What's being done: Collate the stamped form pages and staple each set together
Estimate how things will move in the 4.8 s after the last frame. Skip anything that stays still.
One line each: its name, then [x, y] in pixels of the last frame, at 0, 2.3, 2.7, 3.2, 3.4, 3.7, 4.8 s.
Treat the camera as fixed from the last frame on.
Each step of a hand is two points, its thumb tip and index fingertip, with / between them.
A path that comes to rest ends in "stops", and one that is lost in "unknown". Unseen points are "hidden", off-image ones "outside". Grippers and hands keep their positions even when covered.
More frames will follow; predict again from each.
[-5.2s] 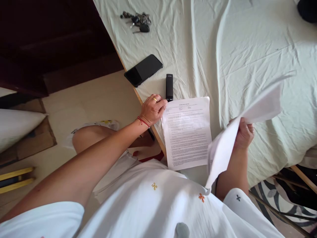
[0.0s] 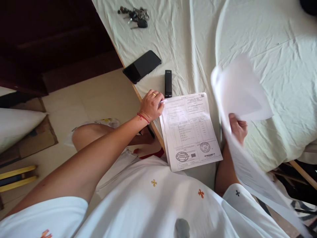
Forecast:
stack of printed form pages: [190, 132] [190, 132] [190, 132] [190, 132] [190, 132] [190, 132] [201, 131]
bunch of white paper sheets: [240, 116] hidden [198, 131] [192, 130] [192, 132] hidden hidden
left hand: [163, 103]/[163, 103] [164, 103]/[164, 103] [165, 103]/[165, 102] [166, 98]/[167, 100] [167, 101]/[167, 98] [165, 102]/[166, 100] [164, 104]/[159, 97]

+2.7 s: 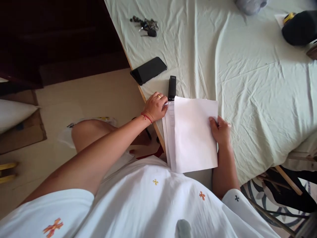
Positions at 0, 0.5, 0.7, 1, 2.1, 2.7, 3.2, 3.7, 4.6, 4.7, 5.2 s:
stack of printed form pages: [170, 136] [170, 136] [170, 136] [170, 136] [200, 131] [204, 119] [203, 119] [196, 127] [208, 118] [202, 122] [201, 123]
left hand: [167, 105]/[167, 105] [168, 101]/[169, 103] [170, 104]/[169, 101] [167, 104]/[169, 103] [168, 106]/[163, 99] [182, 114]/[182, 96] [187, 134]/[188, 120] [172, 109]/[171, 100] [164, 116]/[163, 104] [167, 121]/[168, 110] [169, 122]/[171, 119]
right hand: [211, 119]/[216, 127] [205, 117]/[212, 124] [203, 117]/[210, 124] [207, 115]/[209, 110] [215, 132]/[214, 129] [231, 121]/[224, 110] [223, 121]/[217, 117] unknown

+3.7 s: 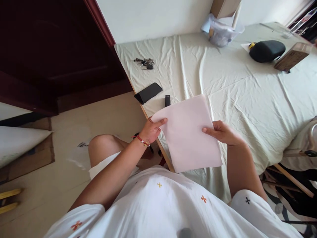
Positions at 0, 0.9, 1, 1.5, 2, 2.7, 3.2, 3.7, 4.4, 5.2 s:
stack of printed form pages: [190, 133] [199, 124] [195, 128] [194, 130] [199, 126] [186, 114] [213, 116] [202, 117] [196, 115] [188, 141]
left hand: [168, 119]/[167, 112] [162, 126]/[160, 117] [165, 129]/[165, 121] [167, 131]/[169, 128] [168, 130]/[167, 128] [172, 128]/[173, 125] [181, 123]/[179, 124] [180, 127]/[181, 116] [176, 133]/[180, 131] [171, 125]/[177, 128]

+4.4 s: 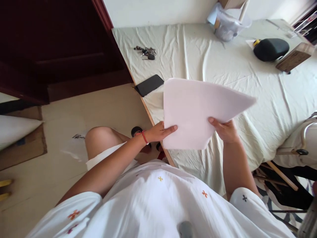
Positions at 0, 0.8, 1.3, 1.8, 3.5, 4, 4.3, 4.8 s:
stack of printed form pages: [199, 111] [189, 136] [185, 130] [185, 132] [186, 137] [187, 134] stops
left hand: [179, 128]/[182, 126] [173, 120]/[178, 123] [171, 119]/[174, 121] [175, 123]/[176, 122] unknown
right hand: [209, 120]/[208, 115] [205, 127]/[201, 127] [201, 131]/[200, 129] [202, 129]/[198, 128] [200, 127]/[199, 132] stops

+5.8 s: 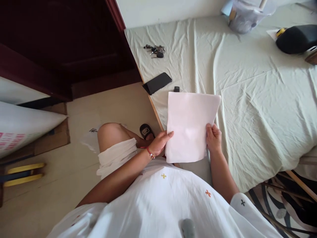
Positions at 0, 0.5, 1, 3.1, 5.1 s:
bunch of white paper sheets: hidden hidden hidden [225, 124] [250, 146]
right hand: [209, 125]/[205, 127] [205, 127]/[206, 128] [207, 127]/[206, 128] [219, 128]/[218, 129] [236, 130]/[229, 130]

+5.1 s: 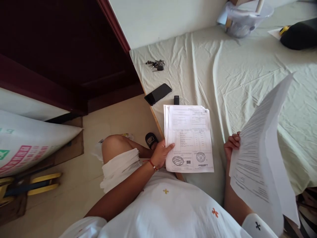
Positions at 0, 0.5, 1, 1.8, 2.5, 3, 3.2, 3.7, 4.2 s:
stack of printed form pages: [189, 138] [172, 134] [170, 132] [172, 132] [172, 133] [188, 139] [188, 141] [173, 149] [171, 147]
bunch of white paper sheets: [263, 155] [204, 139] [199, 141] [204, 137] [202, 139] [251, 162] [262, 160] [201, 145] [199, 142]
left hand: [177, 144]/[177, 138] [177, 145]/[176, 138] [177, 147]/[175, 138] [172, 139]/[174, 137] [173, 139]/[173, 135] [174, 141]/[176, 138] [174, 141]/[176, 139] [175, 143]/[178, 141] [171, 141]/[174, 141]
right hand: [244, 136]/[236, 137] [217, 135]/[218, 135] [215, 136]/[215, 135] [218, 135]/[217, 134] [220, 135]/[219, 135] [239, 138]/[230, 138] [239, 138]/[230, 138] [217, 135]/[219, 142] [215, 136]/[215, 139]

